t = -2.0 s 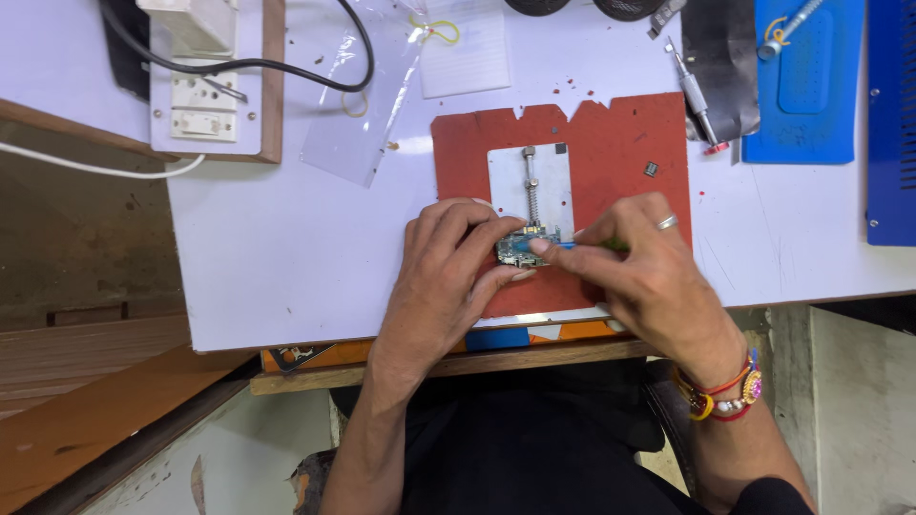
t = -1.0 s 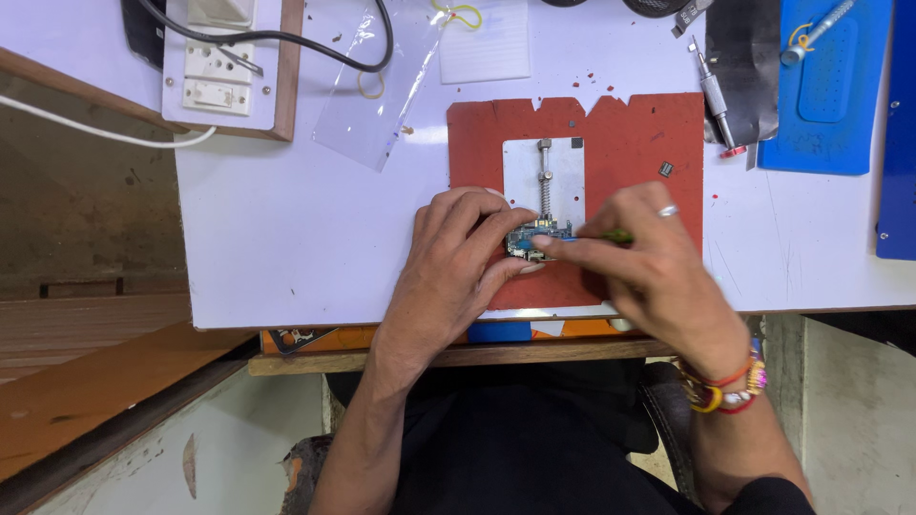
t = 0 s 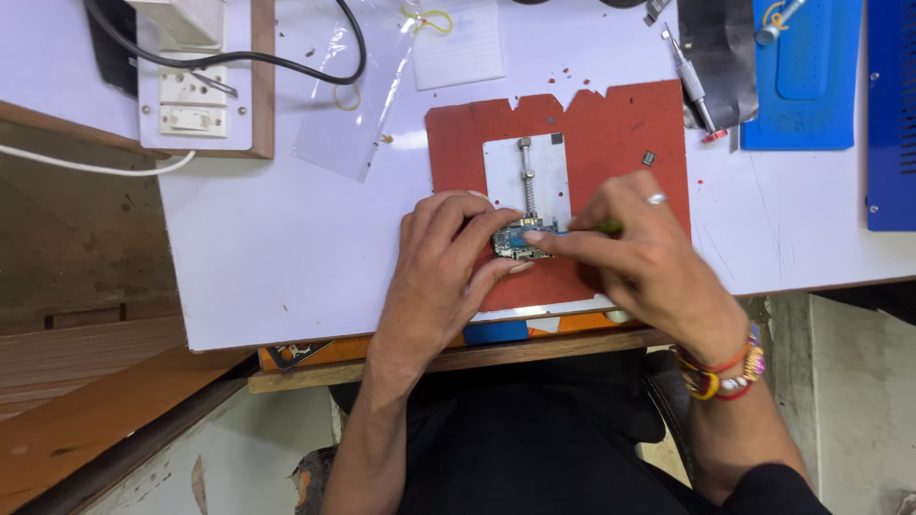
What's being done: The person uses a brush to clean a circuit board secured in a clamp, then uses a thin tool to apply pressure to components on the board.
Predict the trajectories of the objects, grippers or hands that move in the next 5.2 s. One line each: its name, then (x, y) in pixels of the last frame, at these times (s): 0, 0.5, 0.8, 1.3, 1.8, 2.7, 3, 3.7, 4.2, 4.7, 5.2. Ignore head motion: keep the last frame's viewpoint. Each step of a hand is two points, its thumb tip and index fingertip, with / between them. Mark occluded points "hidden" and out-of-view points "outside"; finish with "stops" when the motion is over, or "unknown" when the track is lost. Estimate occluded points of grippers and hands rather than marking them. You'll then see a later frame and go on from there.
blue and green toothbrush: (575, 232) (564, 227) (563, 229) (583, 229) (598, 242) (550, 297) (550, 277) (543, 278) (544, 278) (540, 273) (546, 298)
right hand: (580, 250)/(523, 239) (582, 246)/(530, 232) (581, 244)/(523, 230) (591, 251)/(533, 230) (609, 262)/(567, 224) (541, 293)/(539, 244) (537, 278)/(545, 222) (533, 281)/(536, 224) (534, 284)/(539, 223) (529, 288)/(537, 226) (534, 292)/(542, 231)

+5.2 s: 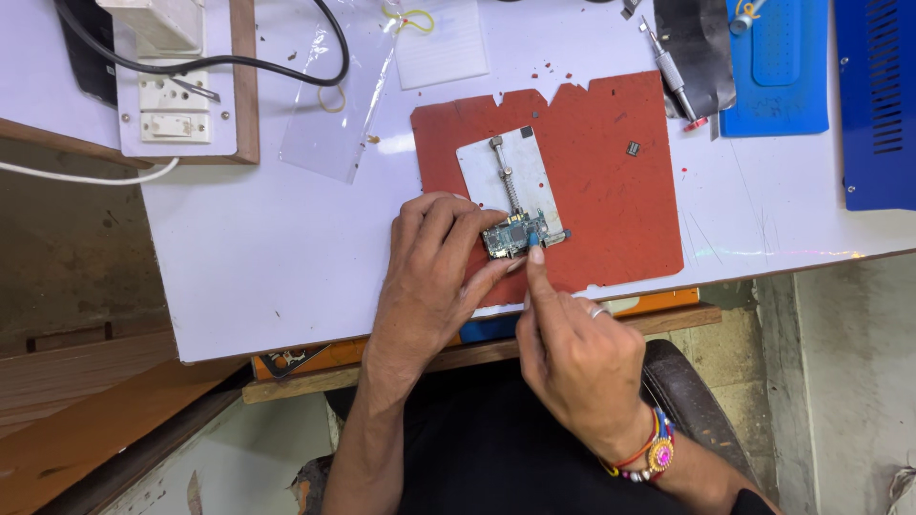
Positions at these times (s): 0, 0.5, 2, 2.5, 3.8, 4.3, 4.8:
blue and green toothbrush: (541, 296) (543, 270) (545, 294) (540, 278) (541, 257) (539, 281) (539, 267)
right hand: (530, 291)/(534, 230) (532, 287)/(543, 231) (532, 296)/(535, 236) (534, 288)/(533, 231) (534, 267)/(541, 210) (531, 280)/(533, 221) (531, 276)/(532, 220)

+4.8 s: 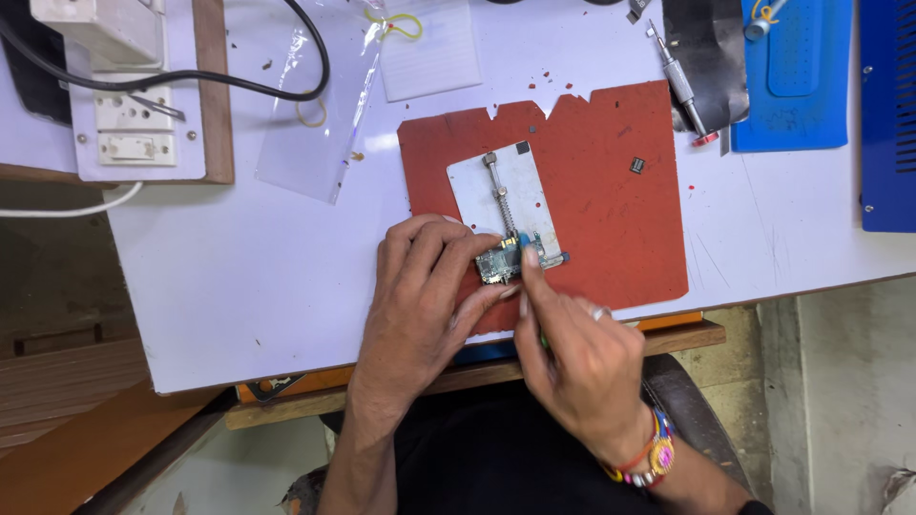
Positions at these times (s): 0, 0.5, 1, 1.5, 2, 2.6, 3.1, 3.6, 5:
blue and green toothbrush: (537, 298) (535, 291) (538, 324) (541, 323) (551, 323) (604, 276) (588, 281) (552, 287) (541, 298)
metal spring clamp board holder: (502, 206) (504, 206) (503, 206) (503, 208) (503, 210) (533, 214) (539, 216) stops
left hand: (508, 296)/(493, 239) (509, 297)/(493, 239) (510, 296)/(492, 240) (512, 297)/(494, 241) (510, 297)/(495, 241) (493, 281)/(511, 232) (480, 272)/(498, 208) (468, 261)/(482, 204) (510, 309)/(473, 216)
right hand: (529, 305)/(530, 250) (528, 296)/(529, 240) (531, 329)/(530, 274) (532, 329)/(530, 276) (559, 328)/(562, 281) (610, 276)/(594, 247) (584, 287)/(575, 251) (546, 287)/(533, 247) (534, 291)/(511, 259)

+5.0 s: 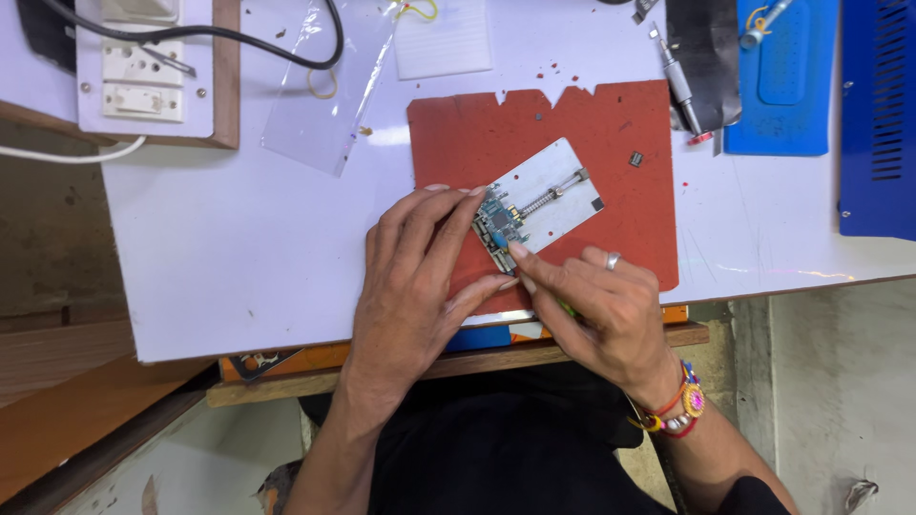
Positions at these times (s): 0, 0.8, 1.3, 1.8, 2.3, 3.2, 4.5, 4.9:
blue and green toothbrush: (540, 280) (546, 280) (565, 267) (559, 255) (563, 256) (555, 275) (563, 268) (559, 259)
left hand: (508, 291)/(478, 196) (511, 297)/(480, 200) (477, 224)/(515, 188) (481, 218)/(511, 182) (483, 212)/(520, 178) (481, 208)/(515, 175) stops
right hand: (532, 275)/(512, 240) (536, 280)/(518, 247) (553, 266)/(538, 233) (547, 256)/(533, 222) (552, 257)/(540, 224) (551, 269)/(536, 237) (556, 257)/(544, 226) (550, 253)/(540, 220)

